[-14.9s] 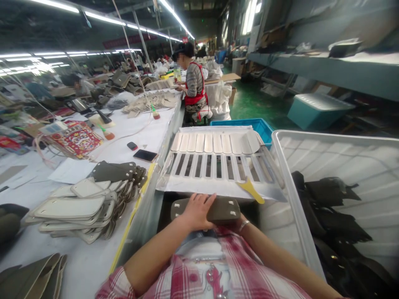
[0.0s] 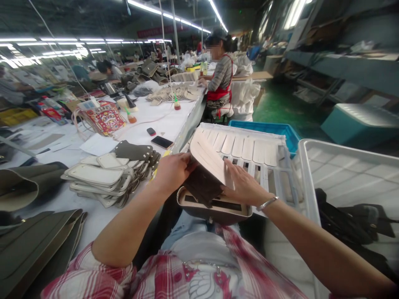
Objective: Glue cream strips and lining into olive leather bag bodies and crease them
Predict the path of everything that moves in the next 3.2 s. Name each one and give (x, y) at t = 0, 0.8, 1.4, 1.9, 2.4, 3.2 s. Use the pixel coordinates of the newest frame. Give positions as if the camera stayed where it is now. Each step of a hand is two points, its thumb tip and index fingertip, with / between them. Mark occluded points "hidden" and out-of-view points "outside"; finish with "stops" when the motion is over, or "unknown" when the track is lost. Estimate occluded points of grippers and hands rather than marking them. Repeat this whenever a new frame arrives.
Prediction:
olive leather bag body: (214, 208) (213, 208) (207, 213) (207, 214) (200, 189) (212, 194)
cream strip with olive lining: (208, 164) (219, 186) (207, 199) (207, 201) (218, 200) (224, 202)
left hand: (194, 164)/(189, 165) (197, 193)/(193, 187) (182, 197)/(179, 190) (179, 197)/(180, 184) (216, 203)/(216, 205) (230, 209)/(241, 205)
right hand: (222, 187)/(224, 160) (242, 199)/(234, 177) (232, 206)/(219, 190) (229, 210)/(215, 191) (229, 197)/(222, 185) unknown

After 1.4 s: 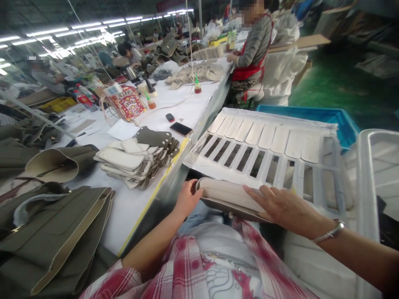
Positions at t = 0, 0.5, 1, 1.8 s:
olive leather bag body: (229, 210) (228, 211) (221, 183) (235, 189)
cream strip with olive lining: (229, 195) (229, 197) (243, 198) (249, 201)
left hand: (201, 189)/(198, 181) (198, 188)/(199, 175) (239, 201)/(240, 202) (257, 210)/(271, 207)
right hand: (259, 207)/(246, 187) (255, 211)/(240, 187) (258, 197)/(249, 181) unknown

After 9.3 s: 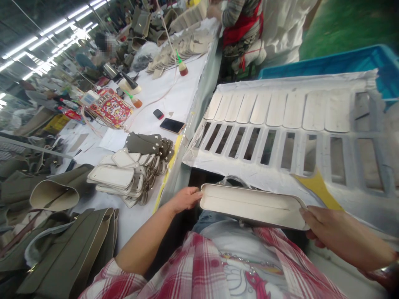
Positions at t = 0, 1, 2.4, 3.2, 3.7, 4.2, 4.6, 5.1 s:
olive leather bag body: (249, 221) (237, 217) (248, 222) (254, 224) (253, 231) (248, 225) (248, 221) (243, 223)
cream strip with olive lining: (251, 206) (238, 203) (249, 207) (254, 212) (255, 219) (256, 215) (247, 209) (243, 210)
left hand: (204, 193)/(196, 199) (284, 248)/(284, 225) (206, 195)/(202, 189) (265, 198)/(275, 199) (263, 208)/(277, 213) (263, 206)/(276, 205) (221, 193)/(235, 190) (222, 195)/(238, 194)
right hand: (301, 213)/(306, 227) (295, 207)/(308, 224) (283, 211)/(305, 222) (295, 200)/(286, 201) (294, 210)/(288, 212) (280, 202)/(282, 201) (277, 198)/(263, 195) (258, 196)/(247, 196)

